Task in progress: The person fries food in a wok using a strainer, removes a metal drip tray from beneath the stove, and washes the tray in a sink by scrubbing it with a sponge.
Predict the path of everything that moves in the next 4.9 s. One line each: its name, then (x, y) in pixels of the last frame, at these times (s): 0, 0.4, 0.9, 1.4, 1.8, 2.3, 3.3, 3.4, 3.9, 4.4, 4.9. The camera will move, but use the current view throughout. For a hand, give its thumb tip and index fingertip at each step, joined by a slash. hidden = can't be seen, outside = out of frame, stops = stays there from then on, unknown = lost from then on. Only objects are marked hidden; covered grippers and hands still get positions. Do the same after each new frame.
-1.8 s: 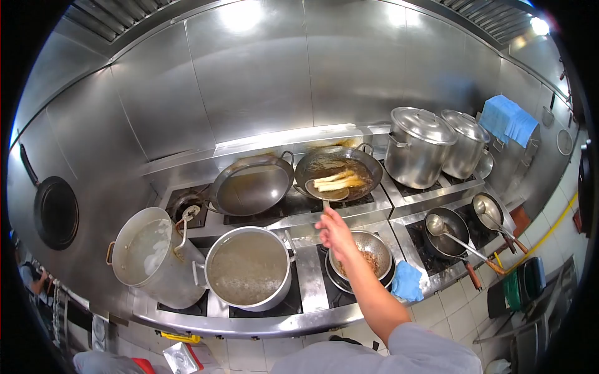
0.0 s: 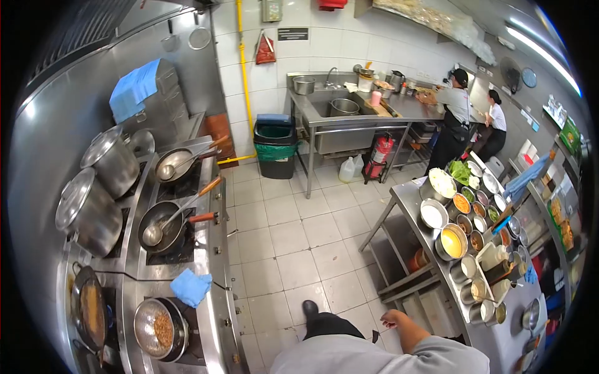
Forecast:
pink bottle with black cap: (376, 97) (376, 97) (376, 97) (376, 97) (376, 97) (376, 97) (366, 88) (361, 84) (351, 80) stops
left hand: (258, 358)/(259, 359) (276, 314)/(275, 317) (307, 261)/(305, 264) (296, 238)/(294, 243) (294, 192)/(293, 196) (293, 179)/(292, 186) (321, 157)/(321, 163) (320, 163)/(320, 170) (338, 166)/(333, 174) (339, 161)/(335, 168) (343, 177)/(340, 183)
right hand: (379, 318)/(381, 321) (373, 270)/(372, 267) (389, 245)/(389, 246) (368, 209)/(367, 211) (359, 153)/(362, 153) (374, 99)/(383, 97) (364, 85)/(371, 83) (358, 82)/(365, 79) (350, 80)/(355, 75) (351, 97)/(350, 97) (361, 138)/(360, 140)

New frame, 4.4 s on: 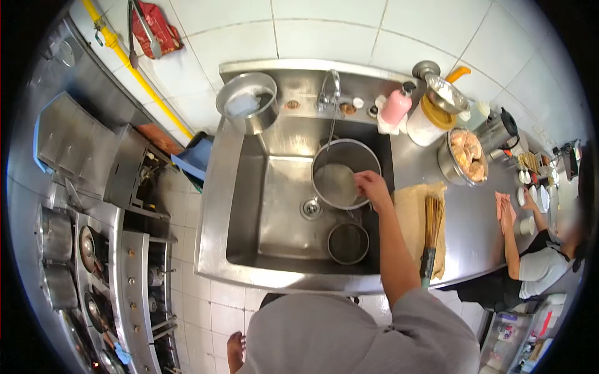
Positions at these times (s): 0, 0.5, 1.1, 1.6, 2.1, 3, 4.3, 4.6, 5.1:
small metal cup: hidden hidden hidden (347, 248) (350, 181) (334, 181) hidden hidden hidden
round metal basin with sponge inside: (248, 103) (248, 103) (248, 103) (248, 103) (248, 103) (248, 103) (251, 106) (284, 128) (341, 147)
left hand: (242, 332)/(240, 328) (241, 348)/(240, 345) (251, 356)/(253, 356) (246, 337)/(246, 335) (234, 326)/(233, 325) (249, 351)/(248, 351) (235, 333)/(237, 331) (225, 323)/(227, 322) (213, 303)/(214, 301)
right hand: (360, 175)/(360, 172) (348, 250)/(347, 248) (345, 253)/(344, 249) (347, 230)/(350, 232) (355, 168)/(356, 174) (333, 187)/(333, 186) (267, 108)/(269, 107) (304, 134)/(307, 134) (361, 163)/(364, 162)

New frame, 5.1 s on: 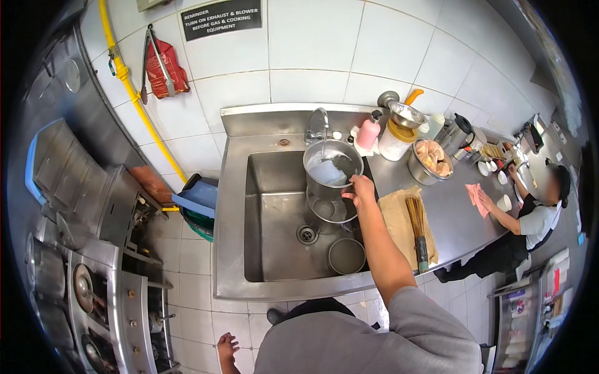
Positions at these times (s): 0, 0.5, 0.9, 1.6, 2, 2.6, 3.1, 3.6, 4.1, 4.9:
small metal cup: hidden hidden (327, 210) (327, 210) (327, 210) (327, 210) (323, 205) (321, 193) (372, 187) (447, 219)
round metal basin with sponge inside: (332, 168) (340, 183) (394, 215) (415, 214) stops
bamboo wok brush: (418, 232) (418, 232) (418, 232) (431, 245) (439, 238) (443, 242) stops
left hand: (229, 333)/(229, 331) (195, 286)/(195, 282) (236, 268)/(239, 264) (280, 259)/(284, 255) (266, 268)/(269, 264) (222, 250)/(208, 245) (225, 247)/(212, 242) (225, 248)/(212, 242) (228, 252)/(213, 244) (227, 255)/(218, 247)
right hand: (351, 176)/(353, 175) (363, 194)/(364, 193) (415, 229)/(414, 227) (437, 234)/(437, 235) (441, 247)/(448, 233) (341, 194)/(338, 188) (329, 213)/(331, 215) (319, 204)/(327, 201) (374, 205)/(385, 203) (447, 235)/(455, 219)

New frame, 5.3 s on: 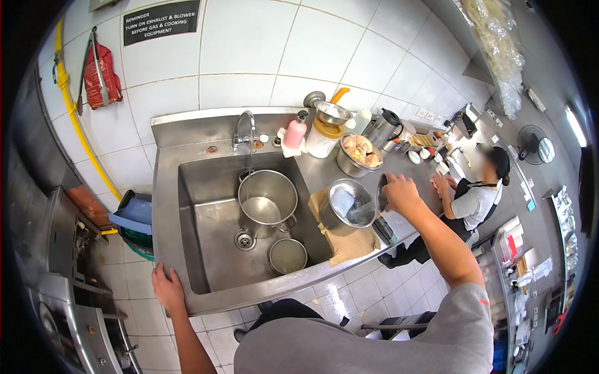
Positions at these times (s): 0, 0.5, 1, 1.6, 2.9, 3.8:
small metal cup: (385, 193) (269, 197) hidden hidden hidden hidden
left hand: (170, 269)/(160, 263) (147, 281)/(141, 276) outside outside outside outside
right hand: (389, 209)/(389, 195) (272, 194)/(279, 188) (246, 144)/(246, 149) (157, 149)/(163, 160) (106, 347)/(110, 350) (108, 350)/(114, 352)

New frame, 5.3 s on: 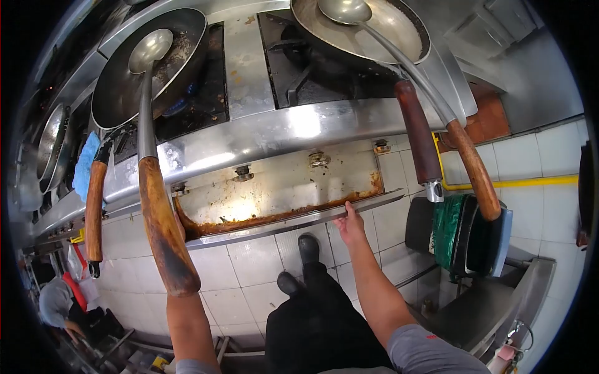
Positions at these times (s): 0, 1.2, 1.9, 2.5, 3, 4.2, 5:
greasy metal drip tray: (285, 192) (291, 251) (387, 334) (446, 353) (404, 322) (471, 350) (519, 325)
small orange food scrap: hidden (363, 224) (445, 298) (486, 309) (469, 291) hidden hidden
left hand: (175, 211)/(178, 213) (184, 286)/(187, 287) (190, 334)/(194, 330) outside outside outside unknown
right hand: (348, 201)/(346, 202) (396, 269)/(395, 277) outside/(453, 371) (489, 361)/(490, 355) (488, 330)/(487, 327) (487, 360)/(487, 352) (468, 362)/(464, 358)

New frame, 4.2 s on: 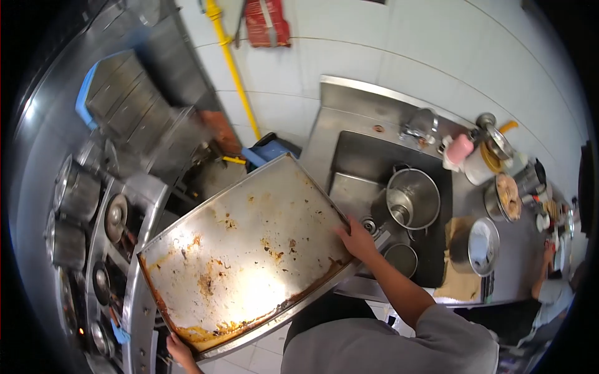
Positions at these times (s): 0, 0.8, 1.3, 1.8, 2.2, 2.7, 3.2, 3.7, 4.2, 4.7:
small metal cup: (399, 212) (399, 212) (399, 214) (393, 208) (398, 193) (380, 213) (343, 139) (365, 228) (417, 189) (404, 206)
greasy metal drip tray: (248, 257) (304, 177) (326, 159) (321, 155) (316, 156) (302, 171) (306, 174) stops
left hand: (173, 330)/(176, 334) (203, 165)/(197, 167) (259, 137)/(251, 136) (255, 136)/(253, 128) (255, 134)/(252, 131) (323, 237)/(329, 227) (299, 163)/(298, 153) (337, 236)/(336, 231) (299, 164)/(298, 147) (339, 247)/(338, 239)
right hand: (338, 228)/(350, 215) (383, 231)/(380, 231) (406, 213)/(412, 205) (391, 200)/(394, 195) (398, 203)/(403, 199) (387, 227)/(396, 213) (350, 164)/(361, 147) (369, 242)/(374, 229) (413, 198)/(418, 187) (405, 210)/(406, 209)

